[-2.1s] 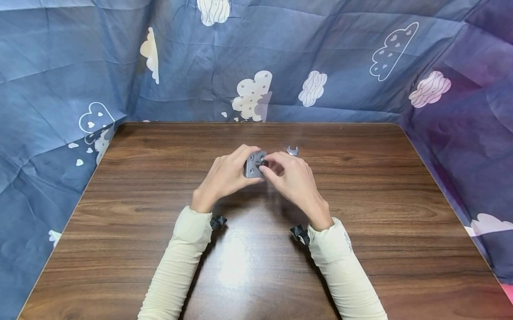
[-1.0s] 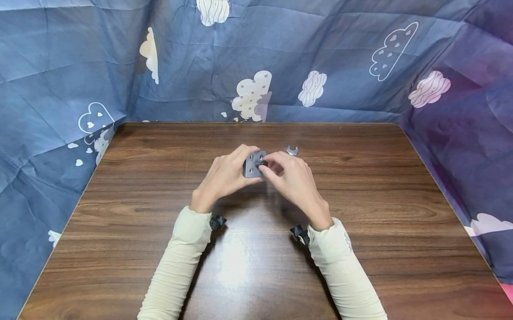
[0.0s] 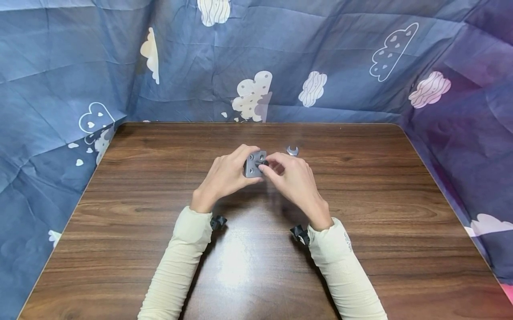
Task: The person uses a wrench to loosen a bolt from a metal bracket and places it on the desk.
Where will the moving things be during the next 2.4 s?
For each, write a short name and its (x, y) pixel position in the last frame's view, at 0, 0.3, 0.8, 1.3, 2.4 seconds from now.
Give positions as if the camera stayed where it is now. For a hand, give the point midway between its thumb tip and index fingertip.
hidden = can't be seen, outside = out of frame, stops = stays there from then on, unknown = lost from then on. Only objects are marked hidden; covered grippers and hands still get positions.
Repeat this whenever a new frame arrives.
small black bolt: (264, 163) (262, 163) (262, 164) (262, 165) (275, 162)
right hand: (271, 164) (271, 164) (270, 165) (271, 166) (285, 157)

